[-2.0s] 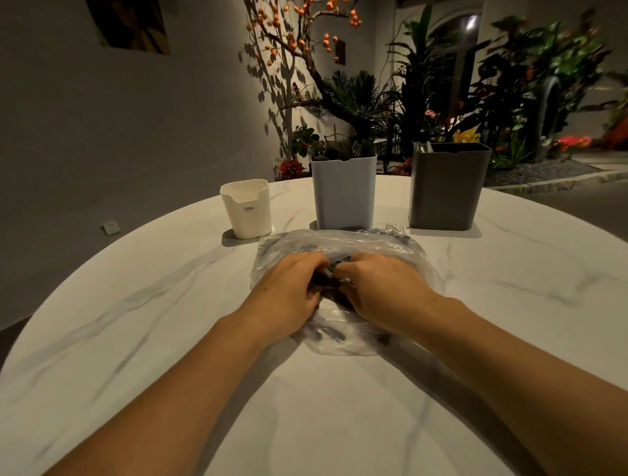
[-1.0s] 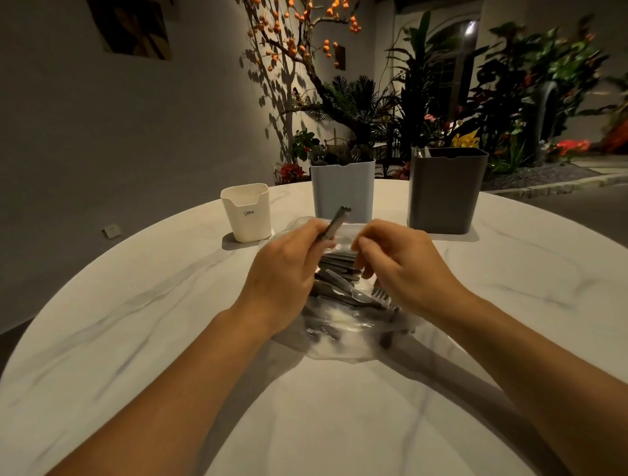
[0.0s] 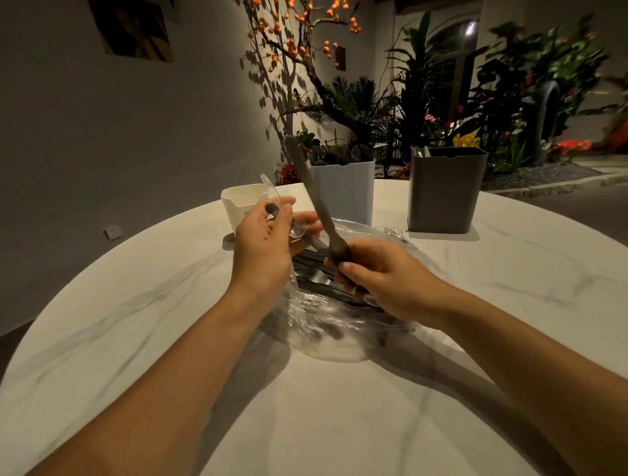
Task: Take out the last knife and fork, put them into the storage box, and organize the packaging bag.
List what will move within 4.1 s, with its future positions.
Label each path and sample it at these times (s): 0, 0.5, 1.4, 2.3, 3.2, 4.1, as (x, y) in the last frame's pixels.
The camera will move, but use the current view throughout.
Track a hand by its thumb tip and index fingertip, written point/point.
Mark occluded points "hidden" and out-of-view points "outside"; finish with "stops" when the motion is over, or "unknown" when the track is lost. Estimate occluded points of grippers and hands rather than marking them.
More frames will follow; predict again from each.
black plastic forks: (322, 216) (292, 256) (322, 215) (333, 277) (347, 122) (332, 153)
small clear plastic spoon: (283, 206) (289, 222) (306, 232) (339, 210) (327, 96) (319, 121)
left hand: (284, 205)/(295, 200) (291, 220)/(291, 220) (308, 227)/(321, 236) (346, 221)/(352, 237) (328, 110)/(342, 128) (313, 128)/(324, 135)
right hand: (343, 265)/(326, 261) (345, 272)/(326, 274) (364, 243)/(349, 242) (360, 224)/(346, 228) (366, 111)/(358, 67) (347, 152)/(334, 144)

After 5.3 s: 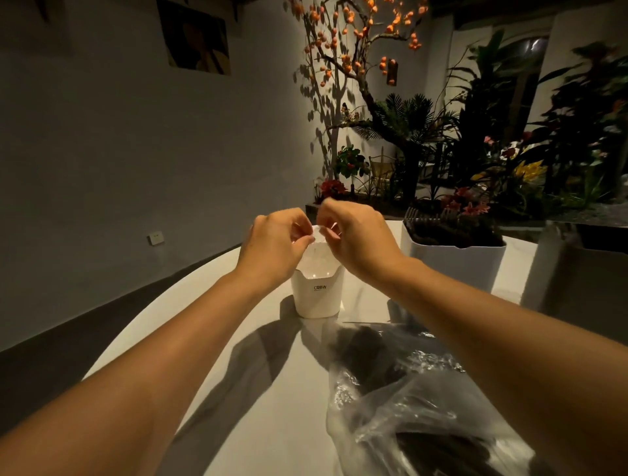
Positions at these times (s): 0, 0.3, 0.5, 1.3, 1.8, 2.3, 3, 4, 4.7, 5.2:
clear plastic cutlery bag: (437, 427) (437, 427) (437, 427) (459, 433) (456, 451) (456, 456) (473, 473) outside outside outside
black plastic fork: hidden hidden hidden hidden hidden hidden hidden hidden (476, 415) (467, 338)
black plastic knife: hidden hidden hidden hidden hidden hidden hidden hidden (498, 407) (493, 337)
left hand: (316, 236)/(314, 231) (295, 253)/(312, 236) (321, 244)/(337, 232) (451, 445)/(480, 379) outside/(459, 422) (446, 464)/(451, 412) outside/(478, 440) (457, 460)/(462, 438) (453, 423)/(460, 436) (475, 367)/(519, 382)
right hand: (319, 229)/(320, 221) (336, 248)/(323, 242) (358, 253)/(344, 250) outside/(463, 441) outside/(454, 446) (483, 471)/(474, 457) outside/(462, 461) outside/(442, 448) (525, 466)/(513, 426) (516, 447)/(491, 419)

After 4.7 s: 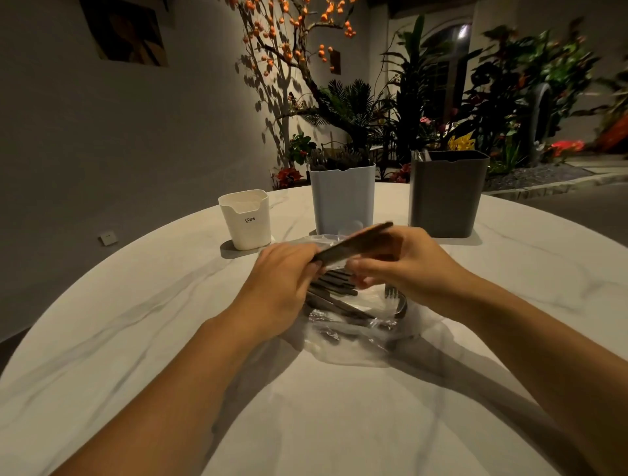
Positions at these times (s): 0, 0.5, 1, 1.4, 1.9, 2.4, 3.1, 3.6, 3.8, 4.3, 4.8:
black plastic fork: (334, 255) (299, 184) (306, 213) (332, 231) (360, 242) (367, 231) (302, 229) (285, 250) (310, 249) (350, 183) (409, 152)
black plastic knife: (345, 247) (312, 182) (320, 203) (347, 260) (377, 286) (400, 258) (367, 297) (345, 255) (338, 224) (363, 202) (430, 140)
small clear plastic spoon: hidden (282, 165) (291, 194) (326, 214) (355, 234) (283, 214) (276, 186) (273, 181) (310, 178) (335, 117) (421, 96)
left hand: (320, 263)/(325, 270) (307, 203)/(330, 206) (316, 221)/(338, 226) (341, 245)/(360, 260) (355, 250)/(367, 287) (298, 237)/(316, 251) (275, 209)/(298, 217) (273, 202)/(289, 225) (302, 203)/(317, 233) (341, 148)/(362, 161) (412, 120)/(431, 138)
right hand: (351, 266)/(345, 247) (340, 251)/(330, 242) (337, 265)/(323, 269) (359, 220)/(357, 225) (355, 237)/(361, 228) (380, 221)/(378, 220) (342, 248)/(324, 255) (340, 254)/(331, 247) (336, 230)/(324, 248) (356, 207)/(366, 234) (438, 124)/(434, 115)

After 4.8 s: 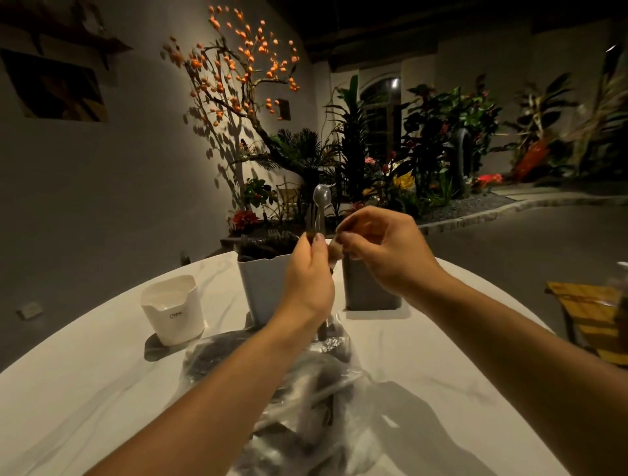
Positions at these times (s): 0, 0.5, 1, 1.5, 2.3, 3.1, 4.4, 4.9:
black plastic fork: (317, 260) (343, 220) (345, 225) (333, 257) (287, 235) (251, 248) hidden hidden
black plastic knife: (334, 250) (368, 206) (362, 209) (356, 236) hidden hidden hidden hidden
small clear plastic spoon: (322, 208) (349, 174) (351, 184) (340, 215) (272, 206) (222, 221) hidden hidden
left hand: (316, 231)/(337, 244) (343, 195)/(358, 206) (346, 197)/(357, 206) (336, 222)/(344, 238) (264, 225)/(280, 241) (213, 240)/(229, 244) (125, 280)/(132, 268) (174, 292)/(186, 299)
right hand: (340, 235)/(335, 227) (376, 190)/(374, 162) (364, 191)/(363, 169) (365, 235)/(357, 220) (295, 212)/(289, 195) (259, 245)/(258, 232) (175, 290)/(172, 286) (227, 298)/(234, 301)

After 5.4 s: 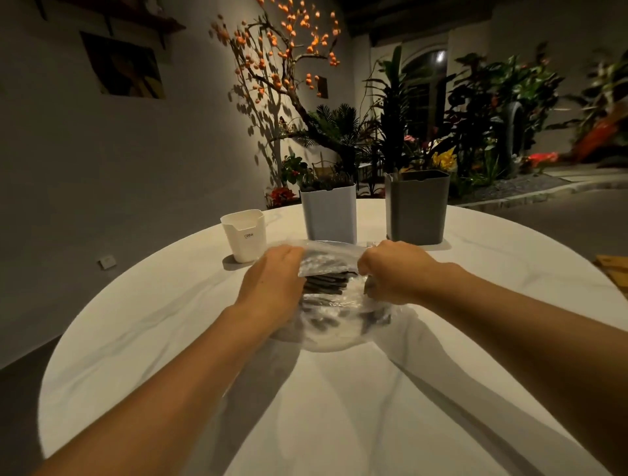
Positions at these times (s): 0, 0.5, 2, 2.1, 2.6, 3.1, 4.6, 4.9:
bunch of black plastic knives: hidden hidden hidden hidden (309, 284) (281, 248) (299, 207) (330, 258)
left hand: (303, 273)/(306, 250) (298, 289)/(311, 250) (313, 292)/(317, 268) (316, 295)/(320, 270) (317, 275)/(318, 262) (264, 227)/(286, 227) (309, 212)/(322, 222) (341, 270)/(349, 255)
right hand: (369, 290)/(363, 277) (308, 296)/(329, 266) (330, 297)/(334, 288) (325, 299)/(331, 285) (304, 283)/(300, 258) (334, 250)/(317, 255) (322, 232)/(312, 226) (313, 255)/(317, 241)

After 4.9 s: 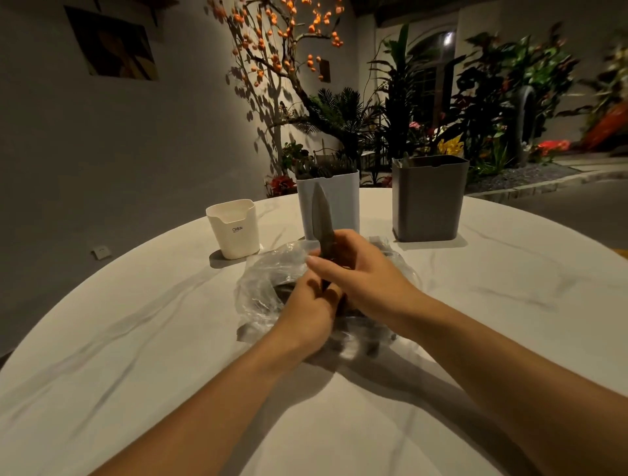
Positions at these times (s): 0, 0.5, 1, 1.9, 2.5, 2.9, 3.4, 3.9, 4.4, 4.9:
bunch of black plastic knives: (328, 260) (322, 245) (359, 192) (427, 109) (421, 155) (415, 151) hidden hidden hidden hidden
left hand: (340, 274)/(351, 256) (325, 249)/(341, 268) (373, 189)/(380, 219) (435, 116)/(440, 125) (422, 138)/(407, 116) (386, 135)/(398, 123) (340, 180)/(345, 206) (311, 295)/(325, 243) (307, 297)/(320, 269) (319, 305)/(329, 287)
right hand: (306, 258)/(312, 239) (319, 229)/(313, 222) (362, 161)/(347, 159) (429, 89)/(435, 50) (428, 136)/(428, 121) (419, 126)/(406, 122) (365, 223)/(353, 238) (314, 304)/(330, 276) (334, 297)/(331, 273) (336, 296)/(339, 295)

